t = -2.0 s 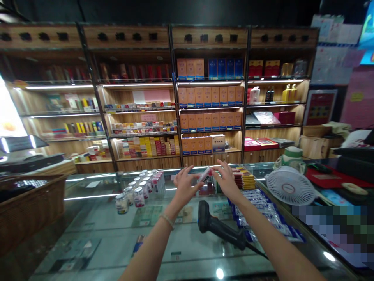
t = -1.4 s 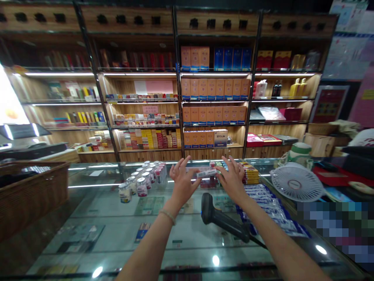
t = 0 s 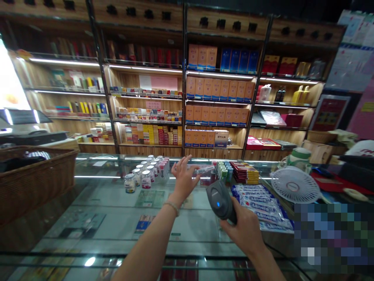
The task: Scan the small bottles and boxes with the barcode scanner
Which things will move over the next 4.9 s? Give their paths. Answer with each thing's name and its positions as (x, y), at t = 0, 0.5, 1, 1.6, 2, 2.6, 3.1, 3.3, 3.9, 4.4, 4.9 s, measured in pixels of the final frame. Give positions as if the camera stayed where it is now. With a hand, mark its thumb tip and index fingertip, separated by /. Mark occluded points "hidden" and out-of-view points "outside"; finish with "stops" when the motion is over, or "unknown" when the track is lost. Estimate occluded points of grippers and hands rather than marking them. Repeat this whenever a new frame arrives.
black handheld barcode scanner: (224, 205) (221, 208) (218, 204) (217, 209) (222, 214) stops
slim pink gum pack: (206, 169) (204, 170) (204, 168) (205, 169) (205, 167) (205, 168) (199, 163) (189, 163) (167, 165) (161, 169) (159, 173)
left hand: (198, 175)/(198, 170) (198, 174)/(198, 170) (198, 174)/(198, 170) (199, 174)/(199, 170) (200, 173)/(199, 169) (202, 176)/(201, 173) (194, 166)/(194, 161) (185, 164)/(185, 158) (164, 167)/(166, 163) (156, 171)/(159, 169) (154, 174)/(158, 172)
right hand: (226, 215)/(225, 197) (224, 217)/(222, 201) (219, 211)/(221, 203) (216, 199)/(220, 188) (216, 171)/(214, 162) (211, 166)/(211, 164) (203, 159)/(204, 159) (193, 161)/(195, 159) (170, 166)/(172, 165) (163, 171)/(165, 169) (161, 176)/(162, 171)

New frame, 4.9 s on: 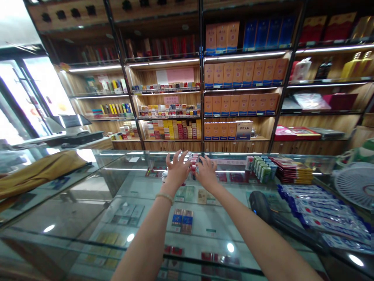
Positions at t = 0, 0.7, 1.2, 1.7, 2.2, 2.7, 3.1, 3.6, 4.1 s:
left hand: (188, 168)/(192, 167) (188, 169)/(191, 167) (188, 171)/(191, 167) (191, 168)/(192, 153) (200, 158)/(201, 146) (225, 149)/(224, 138) (240, 149)/(239, 139) (246, 154)/(246, 145) (246, 159)/(245, 156)
right hand: (195, 170)/(195, 166) (196, 177)/(197, 174) (197, 175)/(197, 173) (198, 173)/(204, 159) (212, 165)/(216, 152) (237, 157)/(239, 145) (256, 154)/(258, 143) (252, 156)/(251, 147) (250, 158)/(248, 153)

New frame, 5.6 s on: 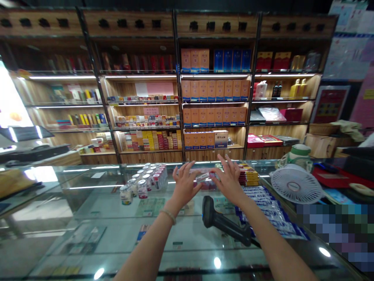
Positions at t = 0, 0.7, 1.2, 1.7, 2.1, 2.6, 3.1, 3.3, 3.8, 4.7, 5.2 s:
black handheld barcode scanner: (221, 221) (221, 221) (221, 221) (214, 215) (220, 204) (223, 208) (217, 211) (215, 212) (221, 219) stops
right hand: (212, 175)/(211, 172) (216, 177)/(215, 172) (218, 198)/(217, 184) (213, 223)/(217, 213) (220, 217)/(220, 205) (228, 221)/(227, 209) (215, 217)/(219, 205) (212, 223)/(217, 207) (215, 174)/(212, 165) (208, 174)/(209, 171) (208, 176)/(206, 173)

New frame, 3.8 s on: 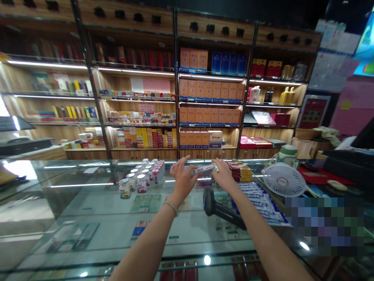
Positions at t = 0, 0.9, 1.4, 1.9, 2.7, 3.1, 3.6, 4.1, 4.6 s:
slim pink gum pack: (204, 169) (205, 171) (206, 170) (205, 169) (206, 169) (199, 166) (176, 173) (156, 180) (153, 183)
left hand: (199, 173)/(197, 170) (202, 177)/(202, 170) (201, 172)/(201, 169) (201, 172)/(201, 168) (201, 171)/(201, 168) (196, 168)/(196, 166) (173, 175)/(173, 172) (153, 182)/(153, 179) (150, 183)/(150, 181)
right hand: (214, 171)/(211, 162) (208, 169)/(208, 167) (207, 172)/(205, 169) (208, 172)/(205, 169) (208, 171)/(206, 168) (203, 167)/(201, 167) (181, 175)/(179, 174) (160, 181)/(160, 180) (157, 184)/(157, 180)

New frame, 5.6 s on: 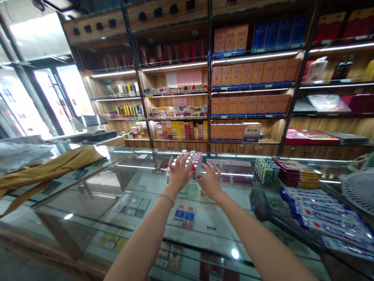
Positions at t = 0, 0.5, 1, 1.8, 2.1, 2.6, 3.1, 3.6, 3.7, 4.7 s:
slim green gum pack: hidden hidden hidden hidden hidden (268, 171) (268, 171) (269, 171) (269, 171) (256, 161)
left hand: (192, 170)/(193, 167) (192, 170)/(193, 166) (193, 169)/(195, 157) (226, 160)/(227, 149) (248, 158)/(250, 147) (259, 161)/(263, 152) (258, 170)/(268, 161) (263, 171)/(269, 167) (264, 171)/(269, 167) (245, 172)/(243, 159)
right hand: (199, 180)/(198, 180) (198, 181)/(197, 178) (200, 177)/(200, 170) (246, 161)/(246, 148) (269, 162)/(268, 148) (275, 168)/(273, 153) (274, 173)/(270, 161) (275, 169)/(273, 167) (274, 169)/(273, 168) (268, 161)/(265, 158)

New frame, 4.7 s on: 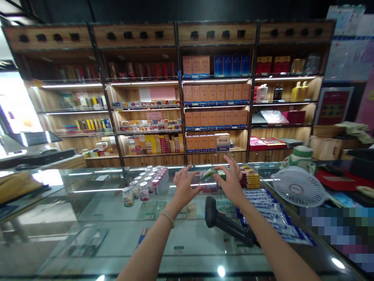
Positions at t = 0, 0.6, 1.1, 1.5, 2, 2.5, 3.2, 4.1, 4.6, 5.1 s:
black handheld barcode scanner: (224, 222) (224, 222) (224, 222) (224, 222) (217, 216) (220, 207) (217, 207) (220, 210) (226, 219) (226, 219)
left hand: (201, 185)/(199, 173) (197, 181)/(196, 176) stops
right hand: (215, 173)/(214, 171) (217, 178)/(216, 175) (217, 181)/(217, 170) (216, 215)/(220, 194) (217, 224)/(220, 213) (221, 220)/(221, 201) (220, 219)/(220, 207) (219, 216)/(225, 207) (219, 182)/(222, 167) (209, 179)/(206, 171)

